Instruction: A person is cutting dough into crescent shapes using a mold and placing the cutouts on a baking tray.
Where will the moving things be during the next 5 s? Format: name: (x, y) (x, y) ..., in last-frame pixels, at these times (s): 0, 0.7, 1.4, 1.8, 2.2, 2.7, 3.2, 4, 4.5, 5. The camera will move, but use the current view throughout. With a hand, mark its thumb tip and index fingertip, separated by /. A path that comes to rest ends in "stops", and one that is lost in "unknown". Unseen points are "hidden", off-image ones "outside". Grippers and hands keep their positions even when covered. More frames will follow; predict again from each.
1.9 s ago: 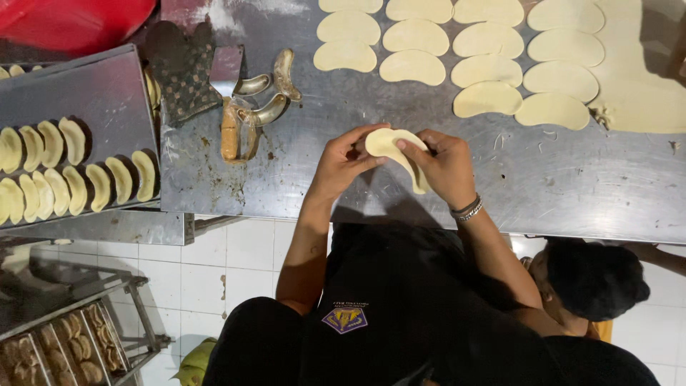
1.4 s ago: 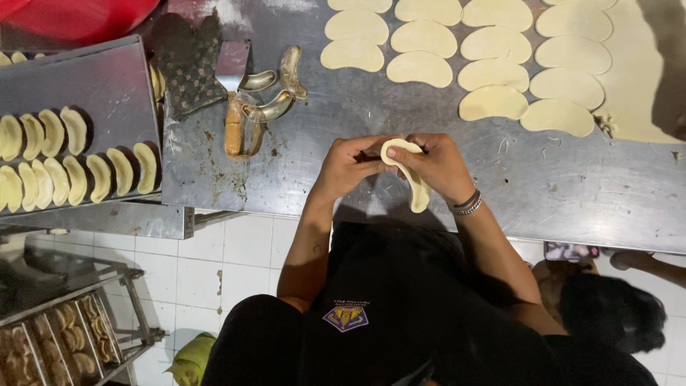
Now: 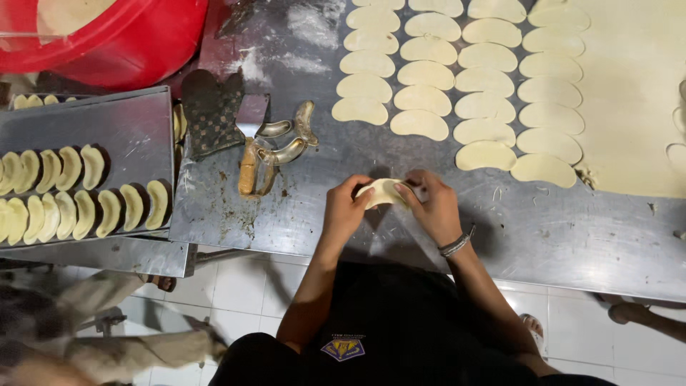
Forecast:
dough-lined crescent mold: (386, 191) (387, 192) (391, 185) (339, 184) (253, 226) (158, 168) (120, 158) (115, 170) stops
metal crescent mold: (287, 152) (287, 152) (287, 152) (287, 152) (287, 152) (287, 152) (287, 152) (287, 152) (303, 152) (345, 174)
left hand: (374, 193)/(374, 184) (374, 195)/(370, 184) (374, 187)/(373, 177) (332, 186)/(325, 180) (252, 214)/(254, 214) (97, 230)/(108, 229) (84, 247)/(98, 246) (248, 186)/(248, 173) (293, 176)/(294, 151) (360, 181)/(332, 162)
right hand: (398, 186)/(405, 180) (437, 174)/(427, 183) (410, 191)/(416, 192) (366, 182)/(371, 184) (273, 221)/(280, 215) (175, 169)/(191, 168) (127, 159)/(153, 153) (368, 177)/(372, 176) (456, 148)/(462, 144) (455, 144)/(458, 147)

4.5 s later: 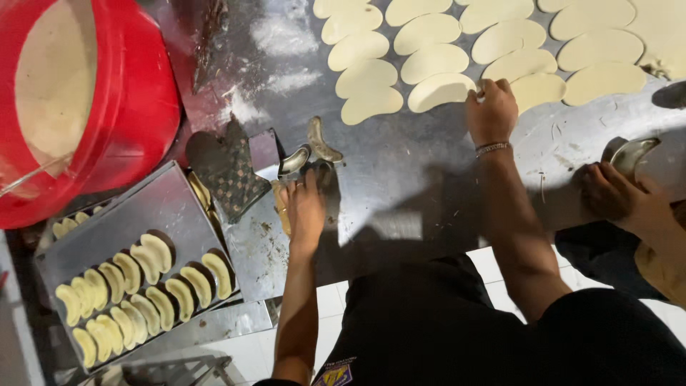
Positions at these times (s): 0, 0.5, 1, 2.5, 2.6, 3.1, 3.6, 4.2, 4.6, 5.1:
metal crescent mold: (319, 172) (371, 178) (388, 191) (411, 172) (411, 172) (411, 172) (411, 172) hidden hidden hidden
crescent dough cutout: (442, 91) (442, 91) (442, 91) (392, 155) (375, 175) (401, 189) (405, 190) (405, 158) stops
left hand: (320, 197)/(311, 173) (388, 176)/(351, 168) (369, 180)/(363, 174) (362, 150)/(379, 146) (348, 158)/(372, 143) (383, 192)/(390, 178) (392, 197)/(389, 192) (383, 169)/(378, 176) stops
right hand: (472, 94)/(477, 88) (469, 90)/(473, 91) (463, 91)/(470, 91) (389, 156)/(391, 139) (387, 167)/(388, 155) (417, 174)/(420, 168) (424, 182)/(428, 176) (426, 152)/(434, 147) (431, 153)/(437, 148) (431, 157)/(442, 154)

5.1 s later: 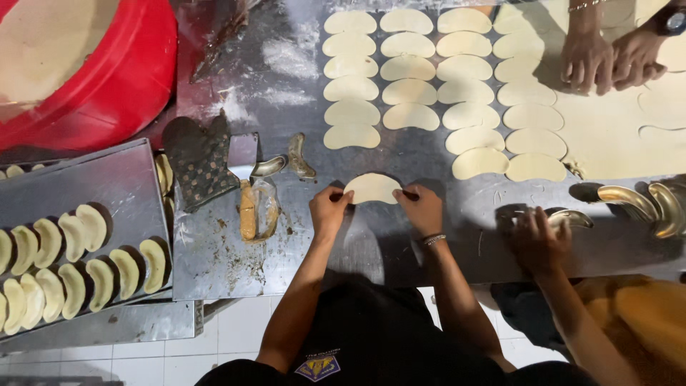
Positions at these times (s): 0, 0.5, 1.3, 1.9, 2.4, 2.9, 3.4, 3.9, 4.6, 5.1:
crescent dough cutout: (373, 188) (372, 188) (371, 178) (369, 167) (355, 165) (347, 180) (337, 160) (334, 169) (350, 172) (347, 177)
left hand: (351, 193)/(344, 193) (350, 193)/(344, 192) (347, 185)/(343, 181) (354, 171)/(343, 170) (340, 174)/(333, 170) (341, 170)/(347, 171) (338, 180)/(332, 138) (329, 195)/(332, 149) (329, 174)/(338, 154) (321, 174)/(333, 167)
right hand: (394, 191)/(404, 192) (394, 196)/(401, 194) (381, 179)/(392, 180) (379, 168)/(387, 172) (372, 168)/(375, 164) (367, 157)/(366, 149) (327, 207)/(343, 154) (307, 201)/(324, 150) (372, 150)/(380, 120) (363, 174)/(369, 174)

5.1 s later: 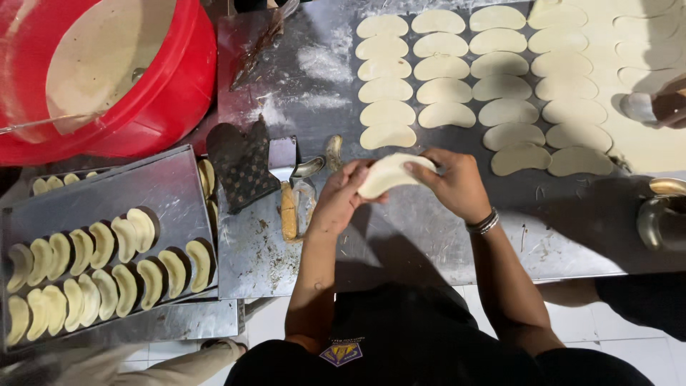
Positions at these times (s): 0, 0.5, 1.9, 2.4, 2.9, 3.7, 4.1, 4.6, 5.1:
crescent dough cutout: (393, 172) (399, 166) (410, 203) (402, 211) (401, 198) (404, 208) (399, 202) (389, 198) (387, 202)
left hand: (369, 168)/(379, 162) (389, 166)/(387, 148) (409, 210)/(409, 185) (399, 217)/(401, 191) (394, 214)/(387, 188) (393, 203)/(391, 198) (386, 200)/(384, 196) (376, 196)/(375, 193) (391, 207)/(393, 206)
right hand: (410, 168)/(416, 168) (402, 162)/(415, 166) (406, 199)/(412, 202) (400, 201)/(408, 201) (406, 201)/(418, 214) (407, 204)/(414, 204) (405, 200)/(412, 200) (398, 194)/(404, 197) (380, 178)/(382, 174)

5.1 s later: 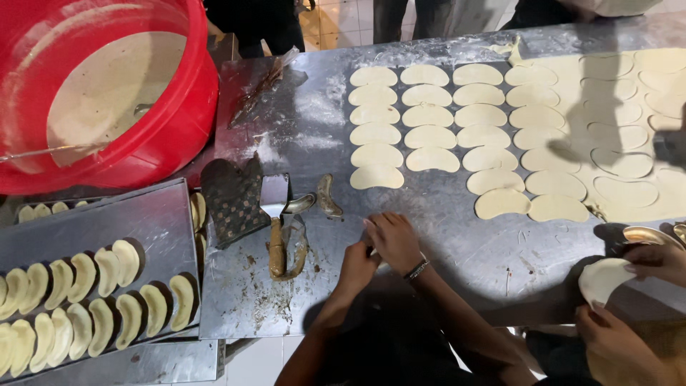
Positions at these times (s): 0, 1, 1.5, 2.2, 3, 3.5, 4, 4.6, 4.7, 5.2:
crescent dough cutout: (374, 247) (398, 264) (397, 267) (391, 258) (390, 252) (385, 248) (376, 236) (384, 246) (384, 245) (401, 242)
left hand: (378, 252)/(380, 251) (391, 256)/(387, 249) (392, 258)/(387, 258) (381, 253)/(379, 243) (381, 249)/(381, 241) (377, 247)/(374, 240) (364, 235)/(363, 233) (376, 245)/(375, 243) (373, 245)/(373, 243) (385, 235)/(397, 237)
right hand: (367, 224)/(369, 219) (397, 221)/(397, 227) (394, 218)/(393, 228) (399, 223)/(400, 237) (387, 246)/(396, 245) (385, 241)/(396, 246) (385, 234)/(388, 238) (386, 241)/(394, 241) (392, 239)/(400, 245) (411, 228)/(408, 215)

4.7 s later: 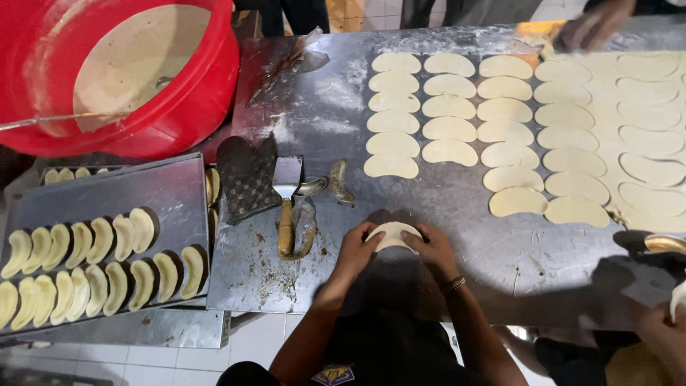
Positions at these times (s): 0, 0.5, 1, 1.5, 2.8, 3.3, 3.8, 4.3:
crescent dough cutout: (393, 235) (411, 233) (407, 222) (394, 214) (408, 263) (409, 257) (397, 238) (392, 244)
left hand: (383, 234)/(382, 232) (395, 225)/(407, 228) (391, 228)/(405, 222) (379, 231)/(384, 216) (389, 273)/(401, 252) (390, 258)/(405, 240) (377, 221)/(395, 236) (386, 240)/(387, 237)
right hand: (402, 230)/(409, 237) (422, 220)/(420, 207) (463, 220)/(453, 195) (372, 257)/(388, 207) (432, 238)/(420, 248) (446, 230)/(432, 246) (423, 235)/(425, 244) (401, 246)/(407, 247)

